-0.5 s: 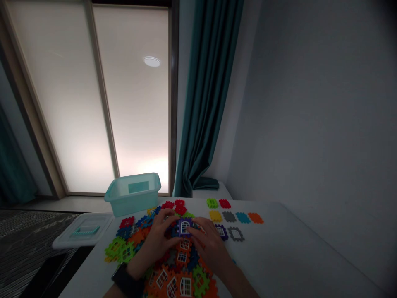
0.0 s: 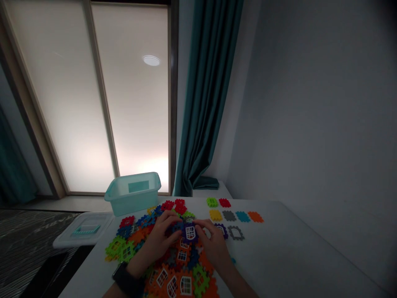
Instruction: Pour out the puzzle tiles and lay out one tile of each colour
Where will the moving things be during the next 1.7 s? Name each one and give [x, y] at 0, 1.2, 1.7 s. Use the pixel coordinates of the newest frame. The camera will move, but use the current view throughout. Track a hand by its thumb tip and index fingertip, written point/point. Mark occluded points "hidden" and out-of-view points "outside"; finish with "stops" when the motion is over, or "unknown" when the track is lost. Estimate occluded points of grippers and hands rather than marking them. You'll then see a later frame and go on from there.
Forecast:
left hand: [179, 230]/[182, 225] [182, 240]/[184, 226] [183, 236]/[182, 225]
right hand: [197, 225]/[192, 224] [195, 230]/[190, 232] [196, 233]/[190, 228]

